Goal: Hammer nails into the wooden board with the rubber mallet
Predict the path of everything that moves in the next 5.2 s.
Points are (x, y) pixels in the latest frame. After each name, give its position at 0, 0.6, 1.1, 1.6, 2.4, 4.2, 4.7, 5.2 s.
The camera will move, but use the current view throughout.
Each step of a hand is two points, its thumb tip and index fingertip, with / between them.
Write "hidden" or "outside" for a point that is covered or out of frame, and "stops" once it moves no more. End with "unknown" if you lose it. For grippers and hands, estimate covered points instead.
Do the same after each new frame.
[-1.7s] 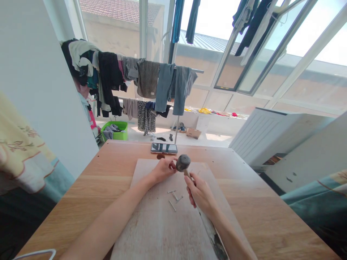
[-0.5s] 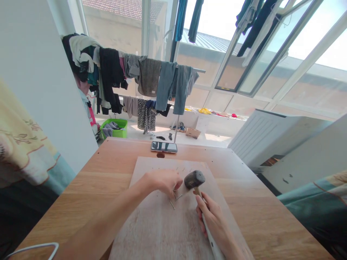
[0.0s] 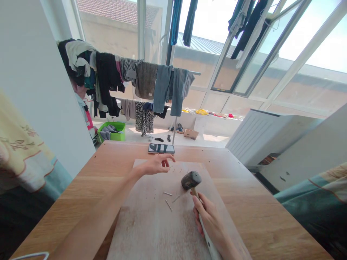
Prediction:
rubber mallet with white handle: (201, 212) (201, 211) (200, 208) (185, 191) (191, 202) hidden hidden (191, 188)
silver nail: (168, 194) (168, 194) (168, 194) (168, 194) (168, 194) (159, 169) stops
left hand: (169, 170)/(174, 166) (168, 169)/(170, 168) (166, 171)/(169, 167) (166, 171)/(170, 167) (168, 174)/(169, 165) (155, 169)/(159, 172) (161, 169)/(166, 170) (160, 170)/(165, 166)
right hand: (192, 196)/(192, 205) (192, 196)/(193, 207) (191, 192)/(191, 197) (174, 174)/(174, 177) (181, 184)/(182, 192) unknown

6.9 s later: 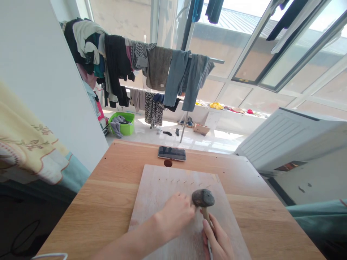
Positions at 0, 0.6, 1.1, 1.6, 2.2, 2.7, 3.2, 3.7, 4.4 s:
rubber mallet with white handle: (206, 215) (207, 215) (206, 214) (206, 214) (205, 214) (195, 210) (178, 195) (174, 194) (186, 199)
silver nail: hidden hidden (163, 175) (162, 177) (164, 177) (165, 178) (164, 178) (163, 178) (171, 180)
left hand: (186, 220)/(190, 215) (195, 228)/(197, 221) (165, 174)/(167, 175) (164, 178)/(167, 179) (166, 178)/(170, 176) (166, 180)/(169, 179) (166, 180)/(171, 175) (164, 180)/(171, 173) (167, 182)/(169, 176)

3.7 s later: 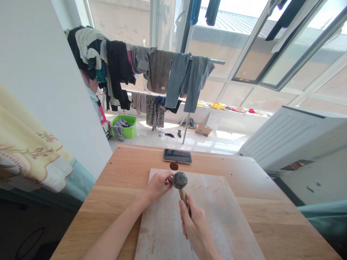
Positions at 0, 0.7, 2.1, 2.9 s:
rubber mallet with white handle: (184, 199) (196, 204) (209, 219) (206, 217)
silver nail: (171, 182) (179, 184) stops
silver nail: (190, 231) (190, 231) (165, 180) (166, 181)
left hand: (172, 184)/(179, 177) (175, 186)/(176, 180) (166, 182)/(169, 181) (167, 184)/(169, 181)
right hand: (181, 200)/(177, 197) (193, 208)/(187, 203) (207, 223)/(201, 219) (205, 221)/(198, 218)

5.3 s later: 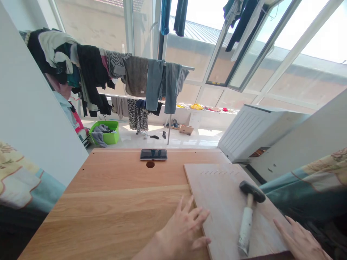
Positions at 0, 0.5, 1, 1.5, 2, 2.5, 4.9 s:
pale wooden board: (230, 208) (216, 210) (171, 211) (168, 210) (168, 210) (168, 210) (153, 214)
left hand: (211, 244)/(211, 212) (186, 235)/(191, 216) (125, 213)/(128, 206) (146, 179)/(148, 172) (151, 176)/(152, 174) (155, 177)/(156, 175) (102, 234)/(106, 219)

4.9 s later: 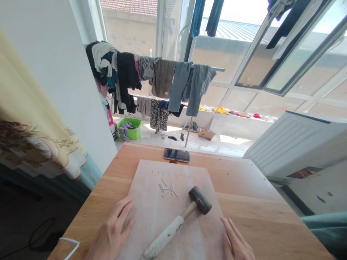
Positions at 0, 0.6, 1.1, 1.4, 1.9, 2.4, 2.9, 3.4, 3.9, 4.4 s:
rubber mallet with white handle: (182, 217) (182, 217) (182, 217) (182, 217) (198, 226) (213, 226) (222, 206) (222, 199) (224, 200) (230, 202)
pale wooden board: (173, 211) (139, 204) (178, 212) (182, 213) (181, 210) stops
left hand: (132, 215)/(136, 203) (100, 214)/(98, 203) (128, 235)/(132, 224) (143, 215)/(147, 211) (173, 188)/(174, 187) (179, 189)/(182, 189) (205, 178)/(208, 177) (205, 179)/(207, 178) (204, 180)/(207, 179) (204, 180)/(207, 175)
right hand: (225, 237)/(219, 219) (186, 227)/(183, 212) unknown

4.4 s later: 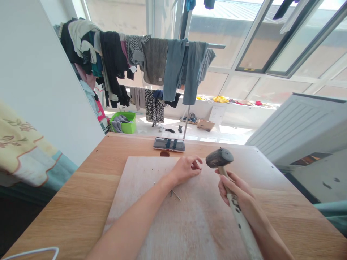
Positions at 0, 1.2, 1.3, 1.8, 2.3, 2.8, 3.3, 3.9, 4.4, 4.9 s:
rubber mallet with white handle: (232, 197) (226, 199) (227, 197) (226, 201) (229, 207) (224, 199) (229, 194) (215, 196) (213, 196) (213, 197)
silver nail: (177, 196) (177, 196) (177, 196) (177, 196) (183, 179) (189, 166) stops
left hand: (200, 172)/(204, 165) (200, 171)/(204, 163) (200, 172)/(204, 163) (192, 184)/(193, 176) (178, 197)/(180, 195) (191, 170)/(194, 167) (190, 169)/(193, 168) (190, 171)/(195, 166) (190, 171)/(195, 163) (190, 171)/(195, 163)
right hand: (221, 174)/(215, 170) (214, 178)/(209, 175) (215, 177)/(210, 175) (212, 176)/(210, 176) (213, 177)/(210, 178) (212, 177)/(209, 176) (220, 176)/(213, 172) (206, 180)/(199, 172) (205, 182)/(198, 173) (204, 184)/(197, 173)

